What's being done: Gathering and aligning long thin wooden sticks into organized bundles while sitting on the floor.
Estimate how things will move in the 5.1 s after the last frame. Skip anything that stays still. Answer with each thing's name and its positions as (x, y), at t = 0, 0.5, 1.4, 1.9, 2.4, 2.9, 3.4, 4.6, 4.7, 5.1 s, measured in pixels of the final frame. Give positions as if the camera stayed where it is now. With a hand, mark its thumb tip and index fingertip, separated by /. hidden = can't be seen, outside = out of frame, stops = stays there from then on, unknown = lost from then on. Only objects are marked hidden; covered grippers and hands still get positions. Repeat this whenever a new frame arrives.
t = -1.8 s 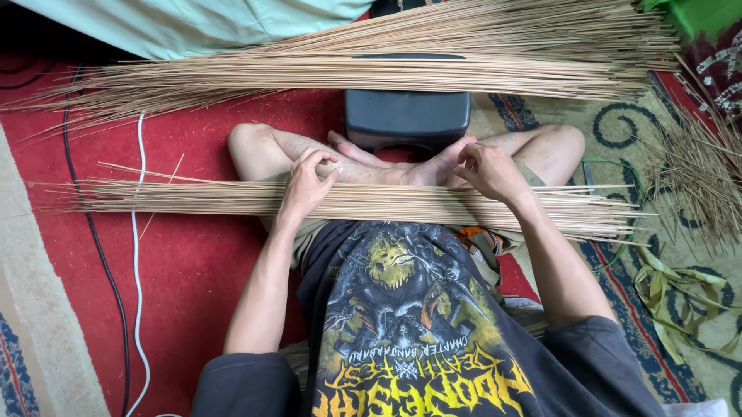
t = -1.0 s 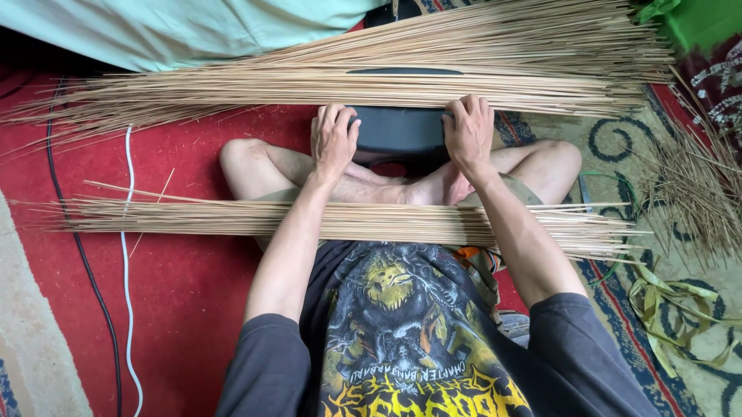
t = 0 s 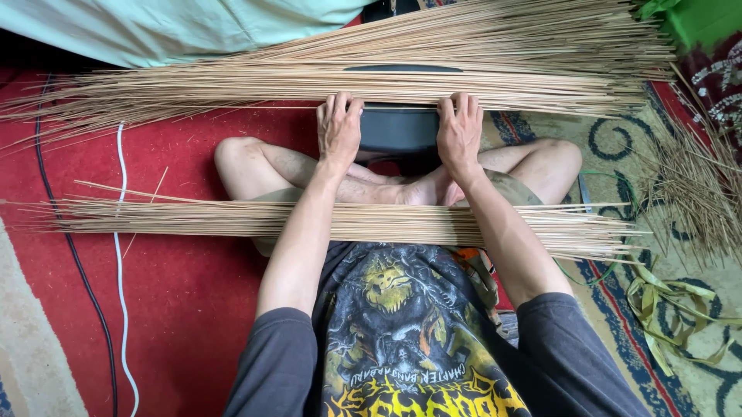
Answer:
thin wooden stick: (398, 108) (398, 129) (396, 212) hidden hidden hidden hidden hidden hidden hidden
left hand: (359, 110)/(359, 104) (358, 131)/(358, 127) (353, 211)/(354, 210) (352, 235)/(351, 233) (354, 237)/(349, 228) (354, 232)/(356, 226) (360, 193)/(348, 181) (367, 109)/(363, 106) (366, 110)/(361, 106) (359, 122)/(356, 117)
right hand: (435, 113)/(440, 113) (436, 137)/(441, 136) (443, 214)/(445, 210) (444, 239)/(445, 232) (444, 237)/(444, 219) (444, 234)/(444, 221) (438, 195)/(443, 183) (429, 102)/(433, 104) (435, 103)/(438, 105) (453, 115)/(458, 116)

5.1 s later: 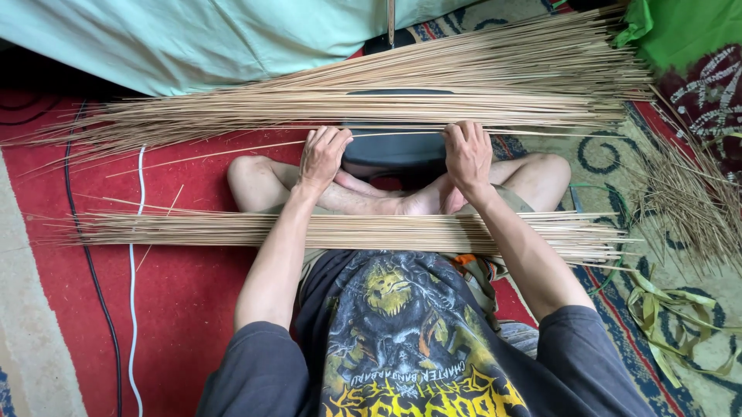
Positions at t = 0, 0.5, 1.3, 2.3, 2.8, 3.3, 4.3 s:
thin wooden stick: (395, 133) (398, 181) hidden hidden hidden hidden hidden
left hand: (354, 138)/(351, 134) (352, 182)/(350, 179) (341, 238)/(340, 235) (339, 208)/(337, 199) (347, 162)/(342, 156) (346, 131)/(354, 126) (360, 123)/(359, 126)
right hand: (442, 131)/(447, 132) (443, 186)/(449, 183) (440, 232)/(443, 230) (435, 209)/(437, 198) (429, 162)/(433, 156) (415, 143)/(417, 134) (413, 133)/(416, 130)

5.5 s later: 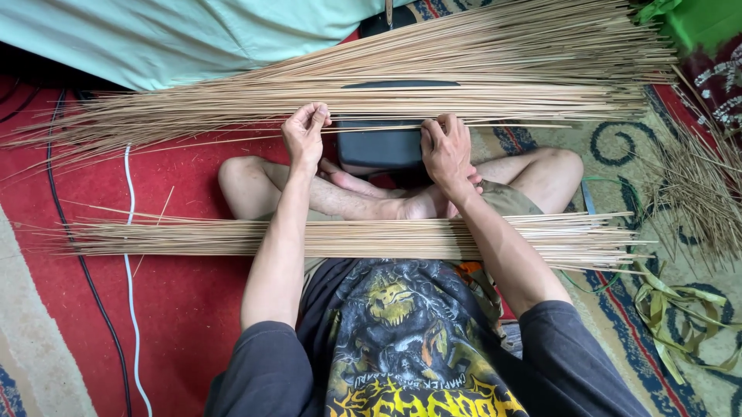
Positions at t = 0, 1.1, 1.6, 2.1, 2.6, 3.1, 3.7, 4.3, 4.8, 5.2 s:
left hand: (324, 106)/(327, 108) (342, 123)/(336, 124) (343, 118)/(338, 122) (349, 117)/(340, 121) (343, 117)/(343, 119) (323, 122)/(323, 123) (349, 127)/(331, 125) (336, 125)/(333, 128) (344, 128)/(342, 132) (344, 129)/(341, 132)
right hand: (421, 127)/(423, 126) (395, 128)/(400, 121) (394, 124)/(403, 124) (394, 124)/(403, 126) (395, 122)/(403, 125) (391, 125)/(402, 127) (390, 125)/(400, 126) (390, 127)/(398, 129) (375, 132)/(381, 127) (366, 124)/(374, 127)

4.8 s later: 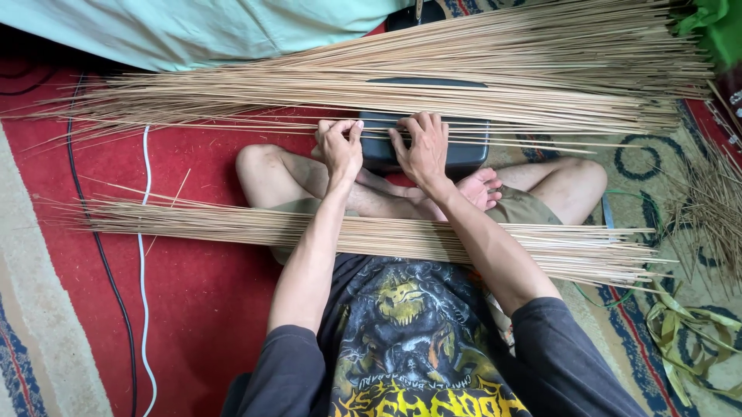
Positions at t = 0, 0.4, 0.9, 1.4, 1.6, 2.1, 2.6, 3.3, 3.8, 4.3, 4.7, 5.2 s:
thin wooden stick: (378, 137) (375, 137) (375, 138) (373, 136) (372, 134) (371, 132) (379, 130) (375, 125) (371, 124) (371, 123) (372, 122) (381, 124)
left hand: (360, 123)/(357, 127) (360, 124)/(356, 127) (355, 120)/(352, 123) (318, 125)/(321, 126) (313, 146)/(313, 147) (341, 151)/(339, 153) (380, 140)/(374, 140) (358, 153)/(355, 155) (320, 141)/(319, 142) (317, 132)/(290, 120) (327, 134)/(322, 136) (370, 138)/(369, 127)
right hand: (392, 130)/(398, 125) (383, 121)/(391, 124) (389, 119)/(394, 124) (393, 122)/(394, 127) (394, 122)/(394, 126) (393, 134)/(395, 145) (400, 136)/(400, 146) (394, 135)/(394, 143) (388, 137)/(391, 131) (386, 139)/(389, 130) (387, 141)/(386, 123) (435, 139)/(433, 123)

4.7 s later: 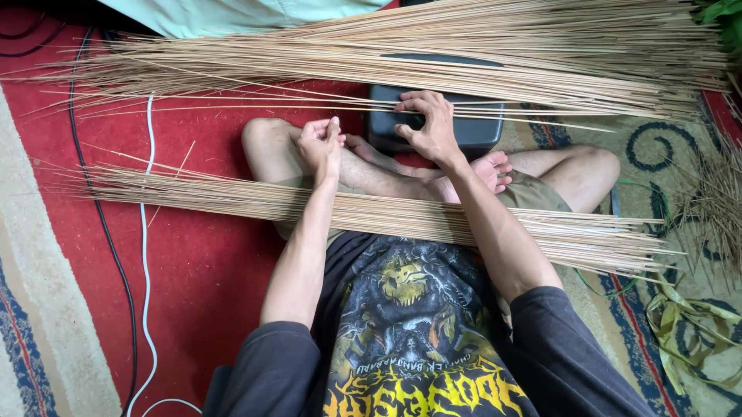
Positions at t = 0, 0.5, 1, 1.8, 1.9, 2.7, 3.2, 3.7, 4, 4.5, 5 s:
thin wooden stick: (380, 110) (390, 112) (393, 110) (399, 110) (398, 110) (393, 109) (396, 110) (403, 104) (403, 104) (404, 102) (401, 107)
left hand: (334, 120)/(329, 123) (378, 127)/(378, 115) (371, 126)/(376, 117) (406, 143)/(404, 144) (388, 142)/(384, 142) (330, 108)/(332, 112) (377, 129)/(373, 124) (378, 129)/(376, 117) (380, 130)/(376, 104) (380, 116)/(378, 102) (378, 116)/(377, 104)
right hand: (396, 130)/(395, 111) (445, 130)/(445, 113) (472, 130)/(474, 118) (469, 125)/(469, 122) (469, 125)/(470, 122) (468, 123)/(469, 120) (492, 120)/(490, 113) (481, 171)/(482, 172) (491, 154)/(496, 152) (482, 120)/(484, 112) (480, 116)/(481, 112)

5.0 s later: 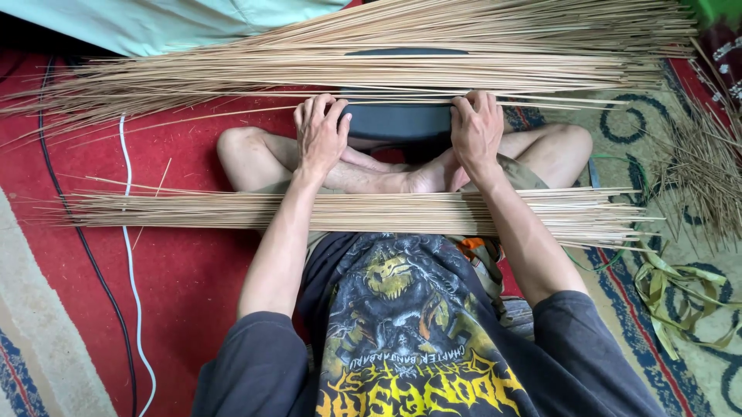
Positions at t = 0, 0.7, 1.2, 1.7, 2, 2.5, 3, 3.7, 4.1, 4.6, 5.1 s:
thin wooden stick: (371, 104) (372, 113) (377, 130) (386, 165) (387, 191) hidden hidden hidden hidden hidden hidden
left hand: (350, 115)/(348, 102) (348, 112)/(347, 111) (338, 133)/(341, 128) (320, 166)/(323, 162) (323, 193)/(328, 191) (329, 215)/(332, 210) (334, 210)/(334, 203) (338, 120)/(341, 113) (349, 101)/(351, 96) stops
right hand: (452, 107)/(453, 103) (449, 117)/(454, 113) (461, 130)/(466, 128) (485, 167)/(489, 163) (497, 191)/(498, 187) (499, 213)/(501, 206) (482, 206)/(484, 196) (449, 125)/(453, 117) (443, 106)/(446, 100) stops

